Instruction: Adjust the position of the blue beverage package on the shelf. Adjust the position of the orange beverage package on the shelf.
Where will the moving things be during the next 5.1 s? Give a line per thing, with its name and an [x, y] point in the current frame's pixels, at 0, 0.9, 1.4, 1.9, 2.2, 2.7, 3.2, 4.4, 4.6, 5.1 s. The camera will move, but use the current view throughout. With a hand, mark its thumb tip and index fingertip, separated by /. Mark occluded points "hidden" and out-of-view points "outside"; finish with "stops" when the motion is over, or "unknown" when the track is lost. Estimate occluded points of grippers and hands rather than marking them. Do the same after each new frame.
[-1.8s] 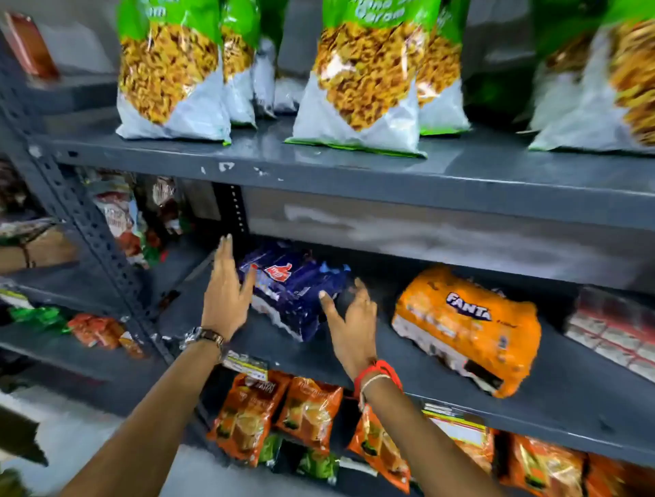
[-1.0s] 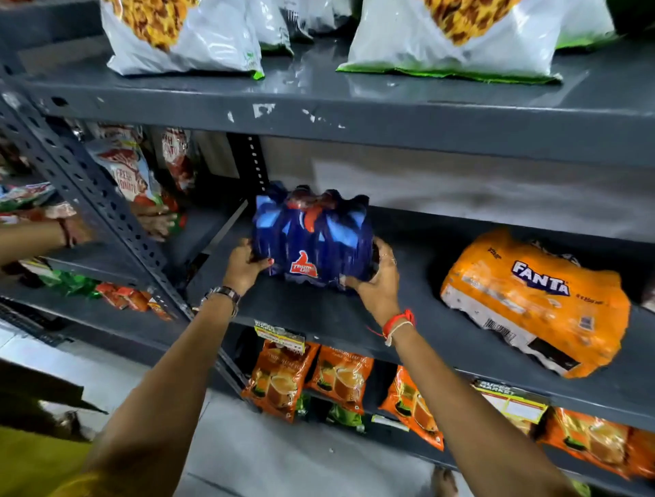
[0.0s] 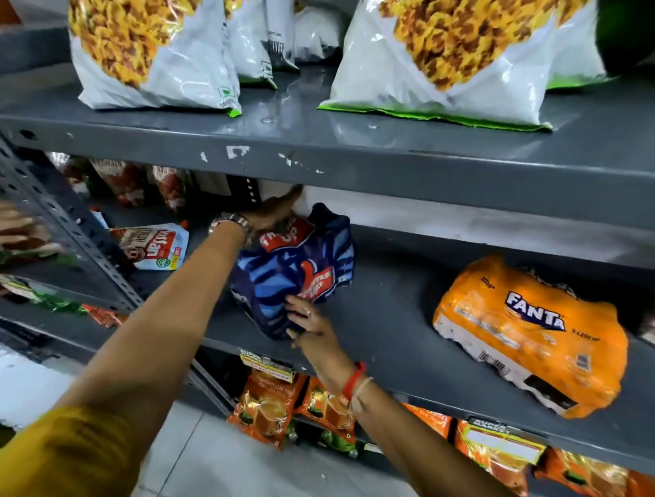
blue Thums Up bottle pack: [294, 268] [290, 279] [280, 290] stops
orange Fanta bottle pack: [531, 333] [531, 333] [531, 333] [509, 329] [524, 310] [513, 302] [509, 300] [531, 313] [541, 340] [549, 363]
red juice carton pack: [648, 326] [648, 326] [648, 326] [648, 326] [648, 326] [648, 326] [648, 326] [648, 326] [648, 326] outside
left hand: [299, 184]/[300, 210] [228, 283]/[233, 279] [246, 279]/[210, 259] [463, 284]/[454, 304] [483, 295]/[479, 285] [471, 329]/[438, 288] [476, 308]/[474, 319] [495, 270]/[486, 281] [501, 300]/[471, 293] [580, 318]/[585, 266]
right hand: [301, 345]/[286, 301] [326, 291]/[340, 287] [428, 307]/[465, 302] [580, 334]/[578, 356] [596, 326]/[612, 330] [575, 366]/[603, 327] [604, 343]/[587, 300] [626, 327]/[605, 323] [647, 365]/[629, 359] outside

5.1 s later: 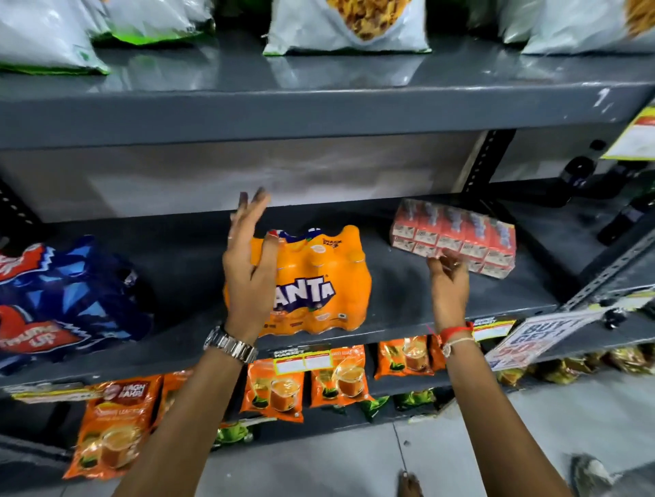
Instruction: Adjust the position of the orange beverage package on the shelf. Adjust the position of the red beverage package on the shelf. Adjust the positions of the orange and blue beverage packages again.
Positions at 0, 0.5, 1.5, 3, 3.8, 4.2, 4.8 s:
red juice carton pack: [453, 237] [439, 243] [420, 245] [448, 278] [492, 280] stops
left hand: [271, 233]/[263, 191] [437, 227]/[427, 232] [441, 261]/[428, 259] [461, 268]/[442, 261] [323, 329]/[316, 324] unknown
right hand: [429, 259]/[436, 253] [492, 240]/[496, 255] [514, 221]/[503, 209] [562, 260]/[560, 260] [406, 305]/[400, 289] unknown

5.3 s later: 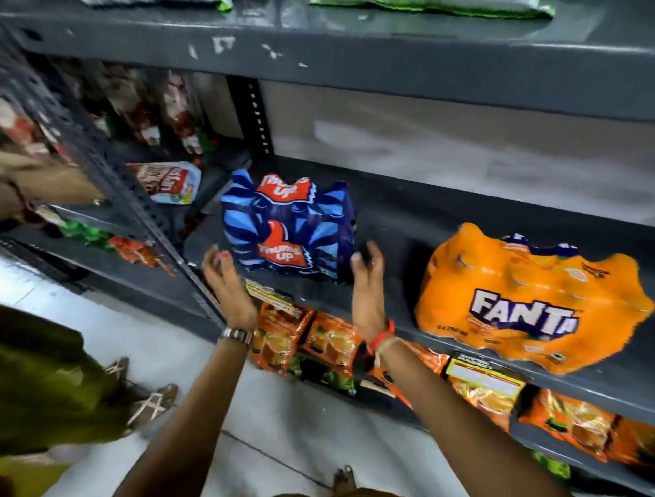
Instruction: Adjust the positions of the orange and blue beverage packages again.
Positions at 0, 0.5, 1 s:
blue Thums Up bottle pack: [289, 227] [276, 230] [258, 229]
left hand: [225, 252]/[221, 246] [208, 211]/[234, 211] [195, 207]/[218, 205]
right hand: [352, 252]/[360, 239] [334, 215]/[322, 225] [318, 217]/[305, 229]

